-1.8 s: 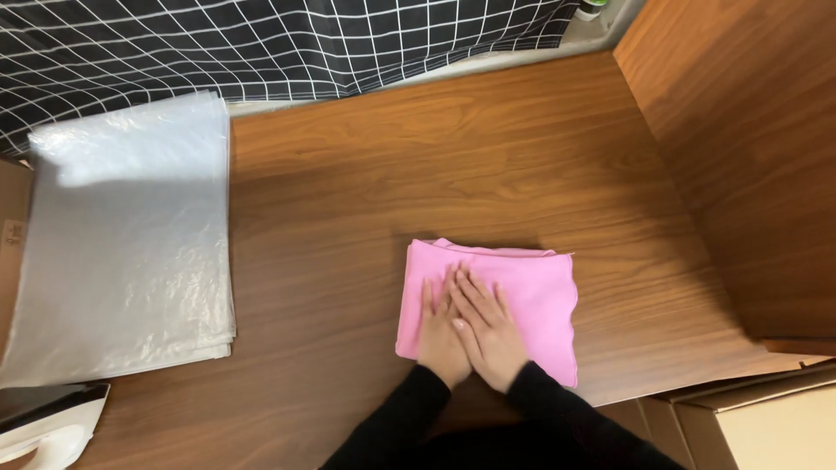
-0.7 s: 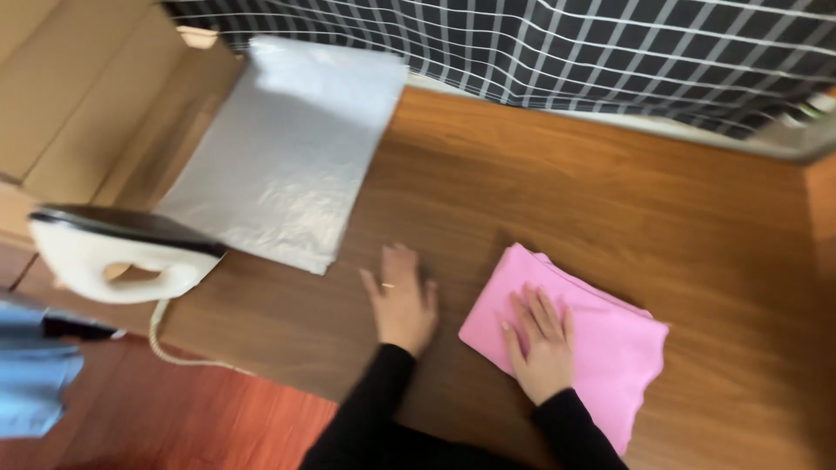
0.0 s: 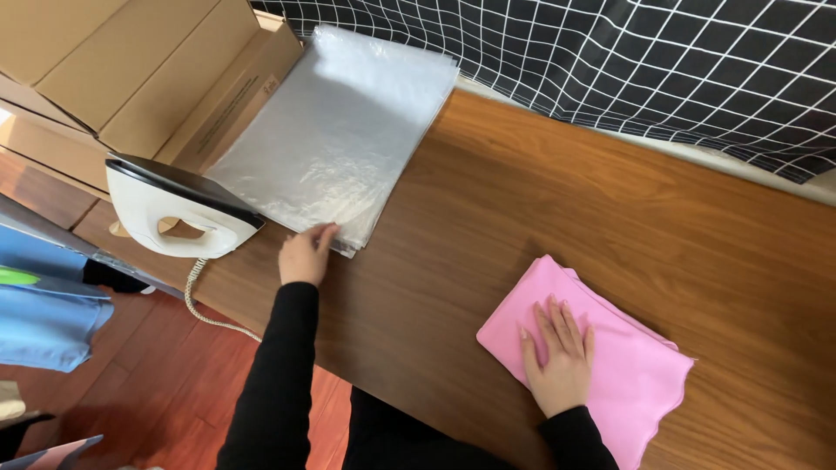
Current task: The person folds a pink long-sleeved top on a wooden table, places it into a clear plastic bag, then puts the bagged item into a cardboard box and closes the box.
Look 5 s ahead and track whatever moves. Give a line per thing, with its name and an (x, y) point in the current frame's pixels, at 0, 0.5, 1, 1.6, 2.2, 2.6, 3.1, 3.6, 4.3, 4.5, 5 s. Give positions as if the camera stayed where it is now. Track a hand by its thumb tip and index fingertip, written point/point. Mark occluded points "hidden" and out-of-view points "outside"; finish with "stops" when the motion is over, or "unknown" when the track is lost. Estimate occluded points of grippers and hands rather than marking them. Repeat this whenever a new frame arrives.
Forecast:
folded pink top: (588, 355) (588, 355) (588, 355) (588, 355) (588, 355) (588, 355) (615, 383) (651, 419) (642, 430) (653, 432) (623, 388)
clear plastic zip bag: (340, 141) (417, 189) (453, 230) (470, 226) (480, 217) (478, 219) (477, 221) (501, 216) stops
left hand: (339, 227)/(333, 227) (477, 255)/(476, 255) (531, 336)/(531, 331) (487, 318)/(486, 314) (390, 316)/(387, 312) (488, 335)/(486, 312) (473, 310)/(474, 312) (539, 326)/(532, 327) (541, 325)/(543, 317) (537, 339)/(549, 334) (543, 335)/(550, 329)
right hand: (526, 332)/(536, 306) (545, 335)/(553, 311) (540, 333)/(539, 325) (601, 304)/(600, 309) (634, 281)/(634, 292) (635, 283)/(631, 293) (610, 338)/(643, 320) (678, 399)/(699, 395) (664, 443)/(656, 418) (676, 445)/(672, 415) (649, 397)/(647, 371)

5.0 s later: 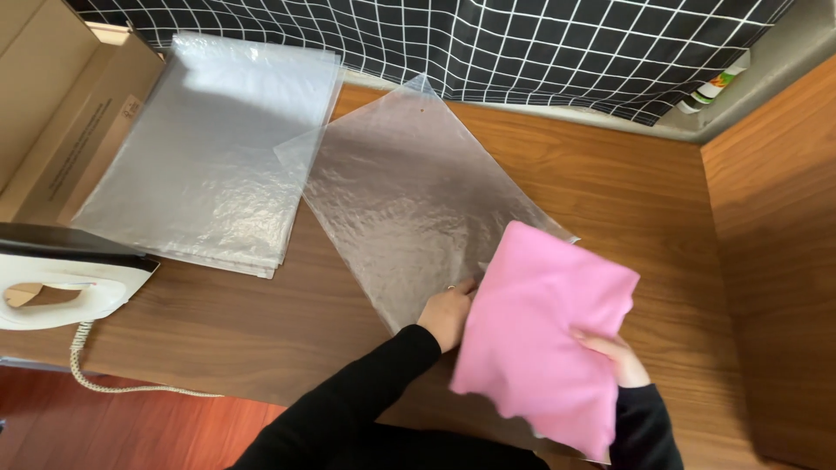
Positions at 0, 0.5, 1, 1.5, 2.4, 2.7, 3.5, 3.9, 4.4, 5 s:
folded pink top: (546, 337) (528, 359) (528, 299) (492, 247) (408, 181) (383, 145) (382, 149) stops
clear plastic zip bag: (418, 209) (420, 202) (422, 205) (415, 205) (425, 203) (421, 196) (436, 225) (428, 227) (424, 224) (419, 232)
left hand: (477, 307)/(483, 300) (481, 294)/(501, 263) (443, 339)/(455, 292) (447, 336)/(464, 307) (429, 338)/(446, 294) (435, 332)/(456, 281) (462, 359)/(453, 350) (433, 367)/(438, 385) (445, 379)/(443, 395) (419, 384)/(416, 403)
right hand: (572, 338)/(567, 315) (547, 349)/(544, 324) (553, 288)/(548, 286) (515, 247)/(500, 243) (435, 199)/(445, 188) (407, 168)/(407, 158) (418, 184)/(419, 178) (561, 286)/(555, 265) (444, 380)/(446, 407) (505, 310)/(514, 329)

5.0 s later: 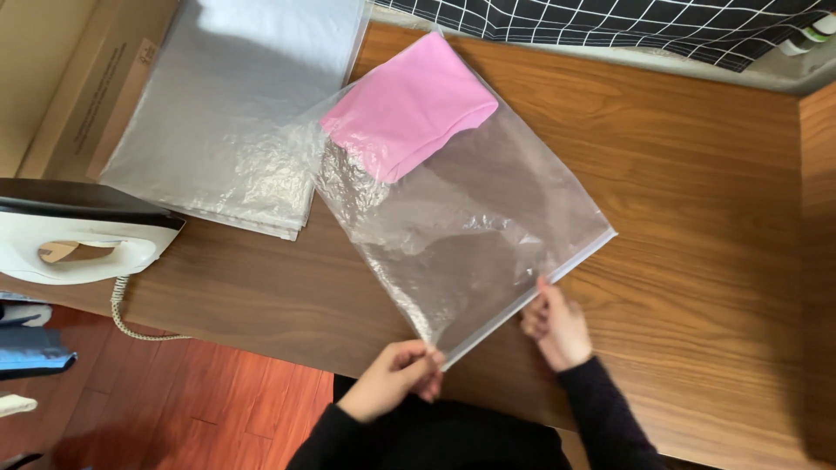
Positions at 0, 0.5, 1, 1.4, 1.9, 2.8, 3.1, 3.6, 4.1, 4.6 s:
folded pink top: (409, 107) (404, 115) (403, 118) (415, 131) (491, 282) (502, 295) (502, 295) (502, 295) (502, 295) (496, 300)
clear plastic zip bag: (448, 196) (432, 211) (434, 217) (437, 224) (474, 296) (476, 293) (477, 293) (477, 293) (477, 293) (476, 300)
left hand: (442, 357)/(438, 376) (364, 373)/(362, 394) (342, 291)/(314, 260) (350, 274)/(366, 253) (375, 324)/(380, 358) (468, 280)/(458, 234) (472, 283)/(460, 235) (474, 282)/(461, 238) (473, 281)/(460, 237) (365, 257)/(339, 229)
right hand: (537, 283)/(546, 304) (590, 264)/(593, 285) (532, 202)/(545, 168) (522, 214)/(503, 202) (596, 324)/(594, 346) (500, 267)/(510, 228) (500, 266)/(512, 228) (500, 264)/(510, 230) (497, 262)/(511, 227) (558, 271)/(600, 237)

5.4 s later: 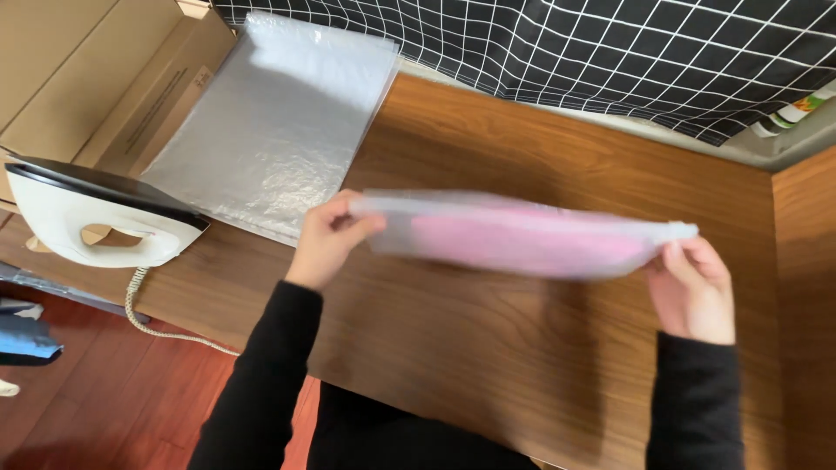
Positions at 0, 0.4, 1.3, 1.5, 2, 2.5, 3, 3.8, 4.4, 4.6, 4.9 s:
folded pink top: (525, 239) (497, 290) (487, 292) (486, 289) (486, 289) (485, 287) (486, 289) (468, 304) (339, 321) (347, 321) (329, 317)
clear plastic zip bag: (509, 235) (480, 301) (474, 302) (472, 296) (471, 298) (469, 297) (470, 298) (452, 316) (323, 330) (334, 331) (315, 326)
left hand: (385, 228)/(377, 225) (360, 333)/(371, 325) (385, 230)/(377, 232) (374, 226)/(358, 226) (386, 217)/(384, 225) (382, 217)/(378, 217) (379, 283)/(368, 276) (352, 321)/(342, 338) (200, 315)/(204, 331) (209, 325)/(213, 336) (189, 317)/(200, 316)
right hand: (664, 252)/(666, 247) (620, 360)/(612, 340) (566, 236)/(569, 244) (570, 237)/(573, 246) (569, 239)/(575, 247) (572, 241)/(577, 249) (577, 307)/(577, 315) (544, 325)/(553, 329) (404, 357)/(410, 358) (421, 362)/(427, 361) (397, 357)/(405, 355)

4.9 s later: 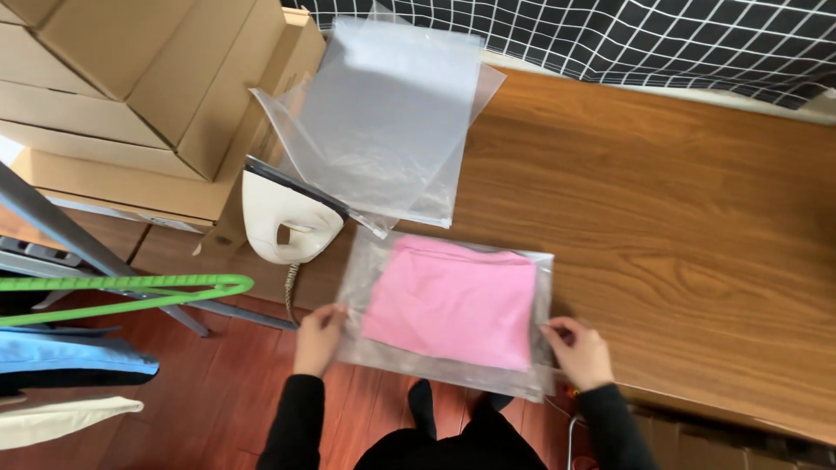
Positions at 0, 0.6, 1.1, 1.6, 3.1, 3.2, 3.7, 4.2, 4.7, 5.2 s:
folded pink top: (451, 303) (431, 293) (450, 298) stops
clear plastic zip bag: (443, 312) (423, 299) (442, 300) stops
left hand: (343, 310)/(346, 310) (376, 303)/(338, 270) (586, 406)/(593, 375) outside outside outside outside outside outside outside
right hand: (543, 329)/(546, 328) (556, 355)/(554, 348) outside outside outside outside outside outside outside outside

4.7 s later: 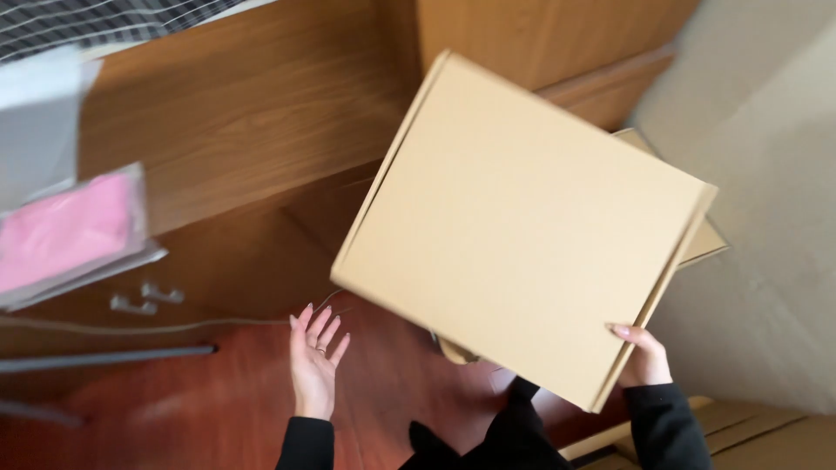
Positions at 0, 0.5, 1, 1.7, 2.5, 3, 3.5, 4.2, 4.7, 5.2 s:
folded pink top: (63, 232) (63, 232) (63, 232) (63, 232) (63, 232) (63, 232) (63, 232) (63, 232) (63, 232) (85, 228)
clear plastic zip bag: (72, 239) (72, 239) (72, 239) (72, 239) (72, 239) (72, 239) (72, 239) (72, 239) (87, 235) (121, 244)
cardboard box with hinged lid: (522, 228) (334, 310) (285, 209) (263, 126) (239, 88) (225, 74) (277, 111) (225, 76) stops
left hand: (294, 324)/(312, 304) (197, 433)/(212, 417) (158, 300)/(182, 297) (173, 201)/(179, 204) (144, 149)/(144, 177) outside outside (53, 268)/(35, 282) (94, 270)/(114, 285) (12, 280)/outside
right hand: (616, 330)/(601, 319) (453, 286)/(448, 280) (382, 172)/(386, 176) (335, 71)/(338, 96) (315, 49)/(321, 68) (341, 83)/(343, 82) (357, 117)/(345, 88) (173, 211)/(183, 203) (149, 208)/(174, 212) (171, 207)/(183, 213)

